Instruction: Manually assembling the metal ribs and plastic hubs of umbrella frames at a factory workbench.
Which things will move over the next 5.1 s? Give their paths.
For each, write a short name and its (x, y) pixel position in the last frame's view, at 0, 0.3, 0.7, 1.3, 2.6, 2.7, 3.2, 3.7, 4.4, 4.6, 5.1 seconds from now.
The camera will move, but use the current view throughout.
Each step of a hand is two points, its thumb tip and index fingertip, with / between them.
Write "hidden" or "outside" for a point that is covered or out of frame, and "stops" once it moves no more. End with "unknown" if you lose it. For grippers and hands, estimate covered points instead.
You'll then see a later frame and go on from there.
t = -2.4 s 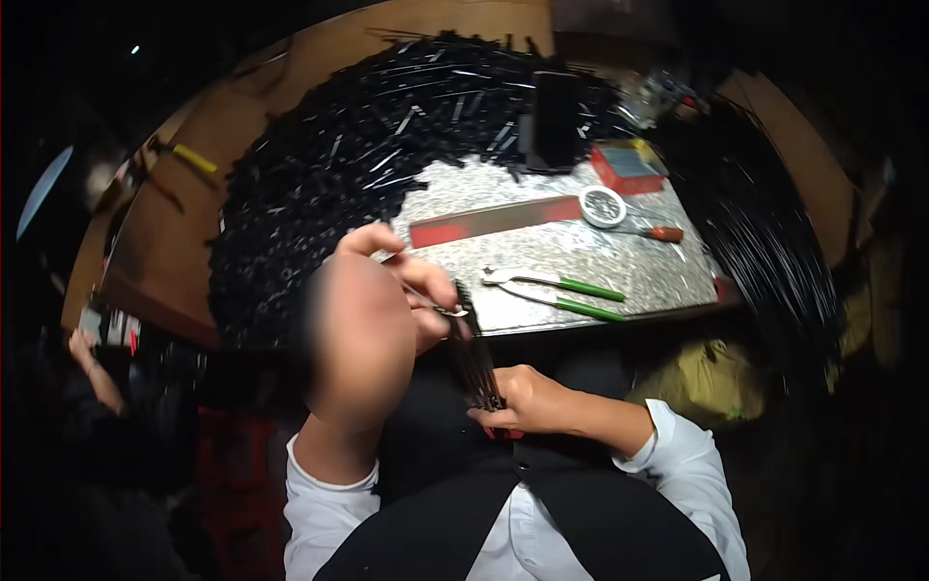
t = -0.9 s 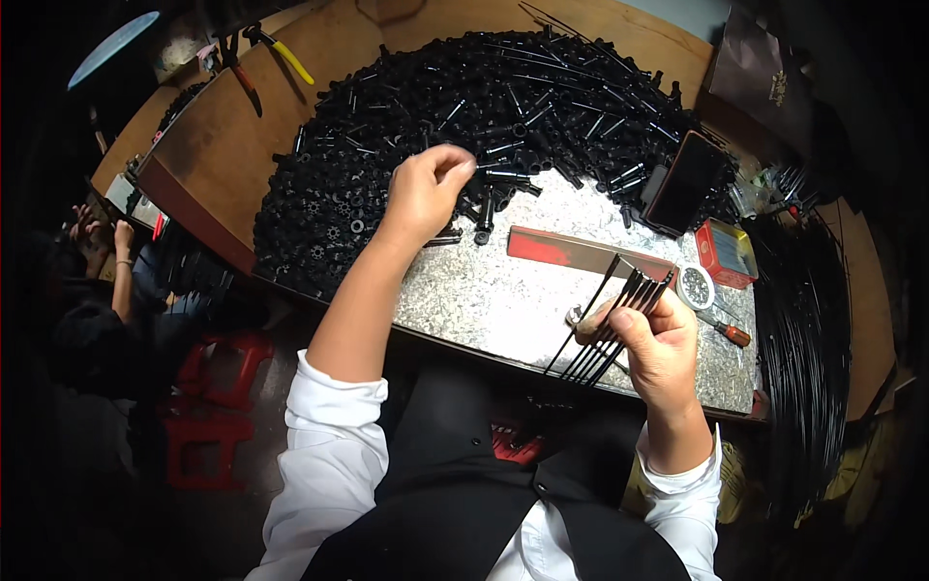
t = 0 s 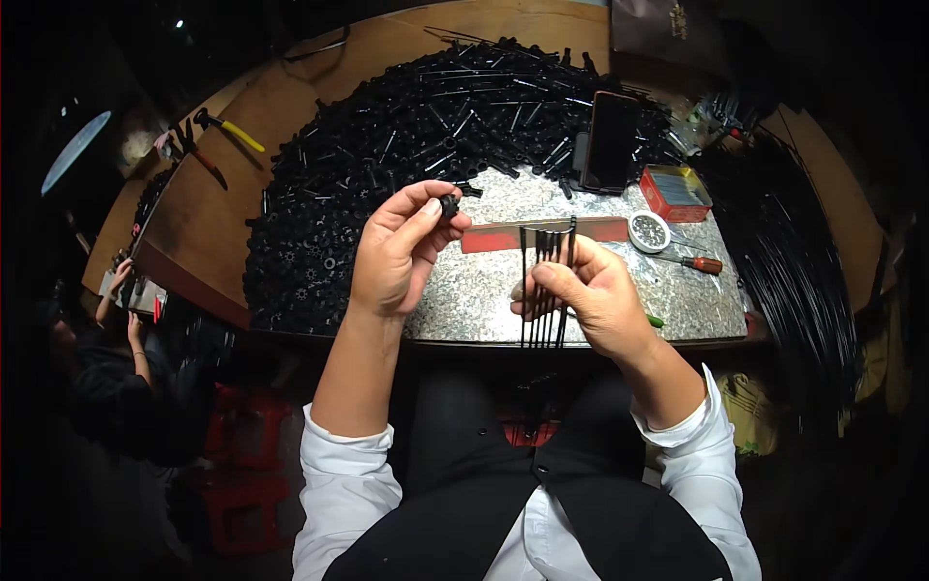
bundle of black umbrella ribs: (546, 290) (538, 301) (537, 306) (539, 307) (534, 336) (531, 342) (517, 306) (492, 303) (439, 324) (439, 330) (461, 349)
black plastic umbrella hub: (447, 206) (482, 220) (510, 232) (514, 235) (539, 282) (536, 288) (490, 231) (492, 283) (438, 313) (436, 321) (460, 340)
green-handled pincers: (652, 321) (652, 321) (652, 321) (652, 321) (652, 321) (652, 321) (652, 321) (652, 321) (590, 304) (593, 306) (584, 299)
left hand: (433, 203)/(448, 183) (465, 224)/(483, 194) (494, 248)/(512, 207) (501, 253)/(514, 207) (516, 286)/(546, 250) (517, 286)/(548, 252) (508, 255)/(497, 217) (524, 294)/(511, 266) (462, 307)/(444, 294) (464, 313)/(457, 310) (488, 334)/(477, 337)
right hand: (541, 262)/(534, 267) (531, 276)/(528, 277) (530, 274)/(520, 264) (531, 277)/(521, 270) (553, 308)/(505, 316) (555, 313)/(502, 318) (508, 290)/(515, 283) (496, 310)/(522, 306) (584, 330)/(603, 312) (591, 330)/(611, 319) (583, 341)/(615, 336)

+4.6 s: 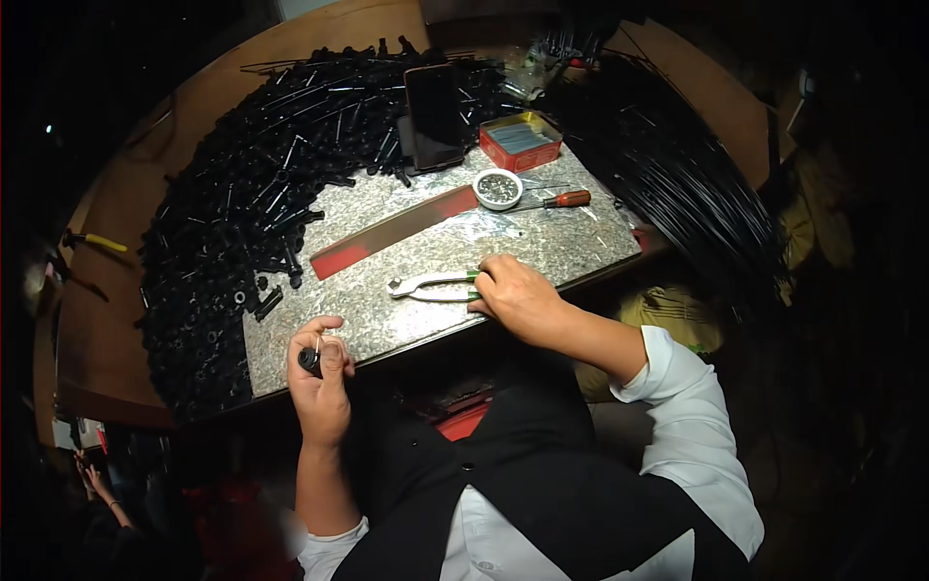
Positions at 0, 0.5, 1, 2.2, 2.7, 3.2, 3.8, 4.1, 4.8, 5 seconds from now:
bundle of black umbrella ribs: (315, 366) (342, 376) (358, 378) (347, 374) (378, 404) (375, 398) (375, 393) (384, 391) (383, 386) (381, 383)
black plastic umbrella hub: (309, 359) (337, 368) (353, 368) (338, 374) (370, 403) (367, 396) (369, 391) (378, 389) (377, 384) (375, 380)
green-handled pincers: (456, 286) (429, 287) (425, 307) (411, 374) (449, 399) (440, 386) (442, 381) (456, 393) (445, 377) (442, 364)
left hand: (331, 341)/(325, 340) (361, 353)/(352, 359) (420, 381)/(351, 337) (397, 352)/(360, 351) (416, 453)/(407, 385) (421, 434)/(401, 380) (419, 435)/(405, 379) (439, 429)/(414, 385) (426, 410)/(406, 357) (424, 397)/(402, 347)
right hand: (473, 307)/(489, 289) (459, 323)/(491, 306) (465, 279)/(468, 256) (455, 390)/(474, 370) (518, 422)/(513, 394) (509, 393)/(495, 364) (506, 389)/(496, 363) (524, 409)/(503, 385) (489, 387)/(478, 368) (494, 359)/(485, 345)

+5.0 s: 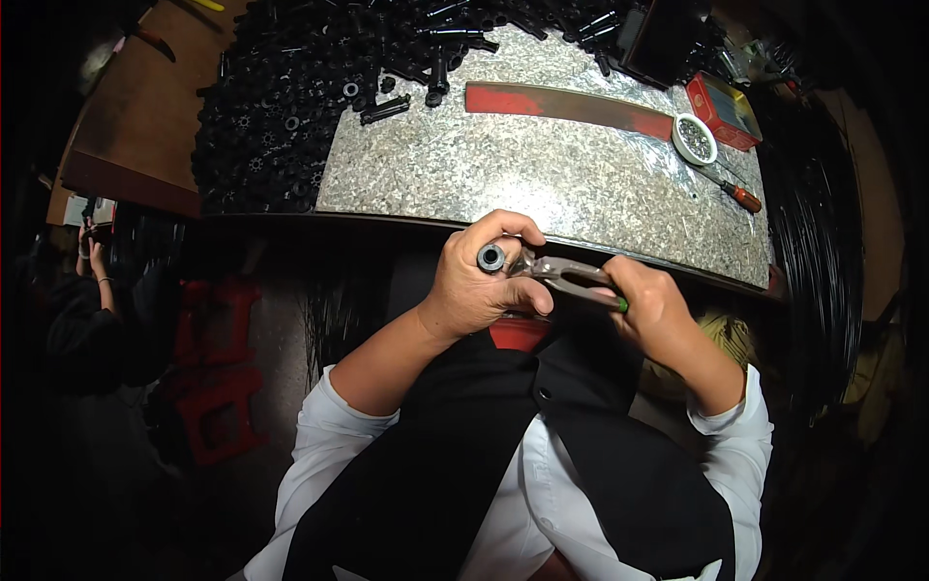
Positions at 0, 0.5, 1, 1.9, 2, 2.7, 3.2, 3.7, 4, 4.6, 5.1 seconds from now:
bundle of black umbrella ribs: (496, 264) (496, 301) (476, 318) hidden hidden hidden hidden hidden hidden hidden hidden
black plastic umbrella hub: (491, 257) (546, 340) (553, 338) (529, 305) (534, 310) (496, 317) (493, 314) (488, 288) (483, 288) stops
green-handled pincers: (569, 279) (687, 119) (688, 116) (625, 283) (629, 296) (661, 277) (640, 270) (592, 286) (612, 275) (608, 282) (606, 269)
left hand: (550, 312)/(535, 235) (577, 410)/(591, 290) (583, 410)/(578, 288) (585, 368)/(542, 241) (587, 371)/(547, 245) (563, 371)/(534, 261) (560, 366)/(528, 241) (560, 325)/(509, 247) (546, 345)/(498, 231) (534, 350)/(499, 233) (532, 345)/(499, 229)
right hand: (608, 299)/(612, 281) (707, 147)/(714, 145) (706, 131)/(708, 116) (543, 311)/(547, 298) (545, 315)/(553, 301) (541, 270)/(544, 260) (533, 261)/(538, 244) (532, 263)/(529, 247) (502, 292)/(504, 279) stops

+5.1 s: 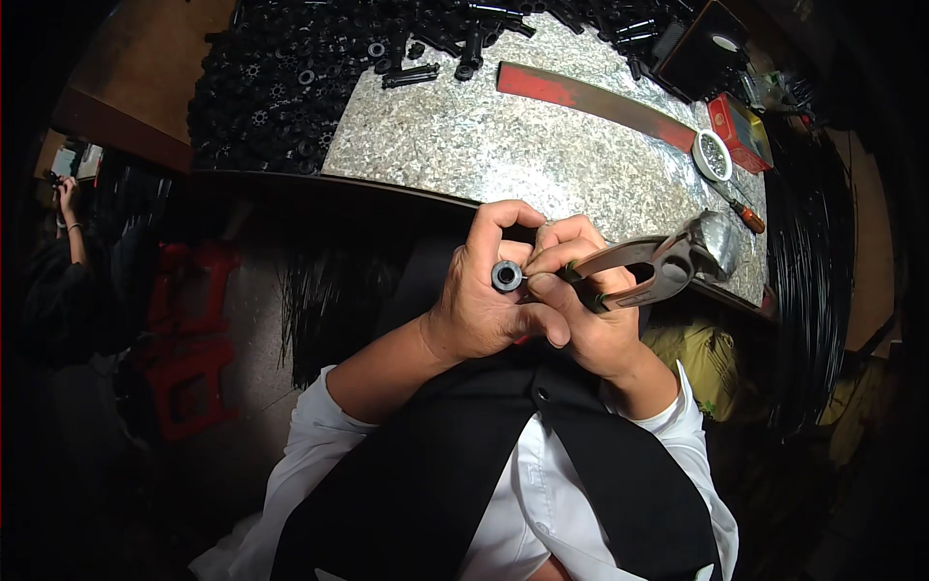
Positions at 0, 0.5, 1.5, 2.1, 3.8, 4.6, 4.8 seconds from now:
black plastic umbrella hub: (507, 276) (509, 276) (460, 255) (496, 273) hidden hidden hidden
green-handled pincers: (639, 270) (633, 272) (576, 294) (595, 298) (647, 176) (667, 210) (667, 210)
left hand: (564, 340)/(530, 216) (572, 343)/(530, 214) (533, 331)/(506, 203) (573, 334)/(533, 230) (47, 332)/(72, 234) (362, 220)/(344, 211) (376, 226)/(356, 213)
right hand: (535, 281)/(531, 274) (534, 282)/(533, 276) (623, 331)/(599, 252) (628, 303)/(620, 250) (647, 225)/(655, 182) (781, 270)/(784, 271) (789, 270)/(788, 274)

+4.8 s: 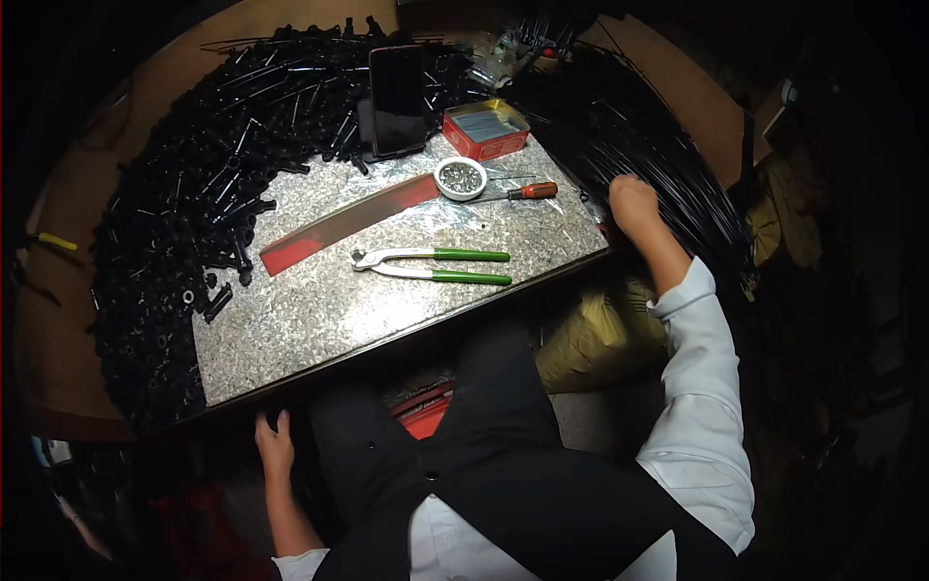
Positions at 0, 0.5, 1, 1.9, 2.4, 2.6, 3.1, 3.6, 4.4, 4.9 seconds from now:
bundle of black umbrella ribs: hidden (651, 101) (586, 42) (363, 85) (325, 102) (324, 108) (284, 183) (254, 232) (233, 223) (249, 224)
left hand: (282, 412)/(264, 410) (304, 418)/(286, 403) (337, 401)/(324, 369) (312, 276)/(270, 263) (185, 272)/(272, 170) (81, 330)/(140, 180) (398, 256)/(257, 179) (240, 193)/(211, 181) (248, 194)/(230, 190) (254, 186)/(252, 150)
right hand: (619, 184)/(622, 187) (649, 110)/(660, 111) (596, 65)/(597, 35) (369, 112)/(382, 99) (339, 128)/(361, 112) (345, 142)/(368, 120) (342, 192)/(264, 139) (351, 306)/(340, 251) outside (328, 233)/(332, 229)

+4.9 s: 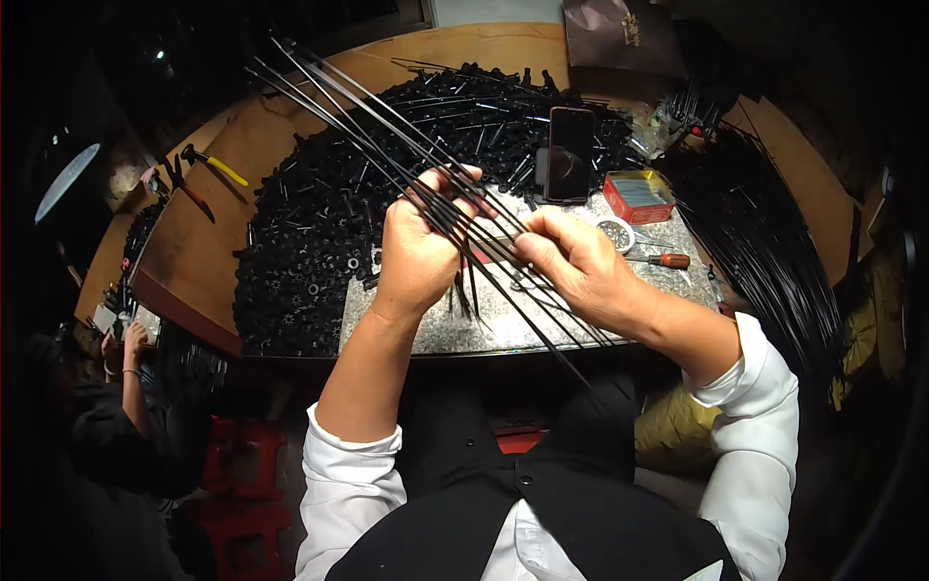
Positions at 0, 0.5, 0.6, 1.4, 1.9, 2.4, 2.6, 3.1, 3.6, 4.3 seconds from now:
bundle of black umbrella ribs: (457, 221) (481, 204) (481, 197) (490, 306) (496, 304) (498, 300) stops
left hand: (468, 195)/(469, 168) (476, 171)/(481, 162) (466, 139)/(470, 129) (510, 379)/(515, 312) (517, 376)/(513, 302) (526, 370)/(505, 296) (502, 351)/(505, 297) (503, 355)/(513, 303) (518, 371)/(509, 304) (521, 374)/(512, 303)
right hand: (519, 246)/(519, 245) (538, 300)/(523, 305) (540, 296)/(526, 306) (523, 384)/(519, 377) (572, 381)/(557, 365) (647, 190)/(642, 187) (647, 189)/(644, 192) (630, 177)/(624, 171) (521, 228)/(512, 223) (527, 219)/(517, 214)

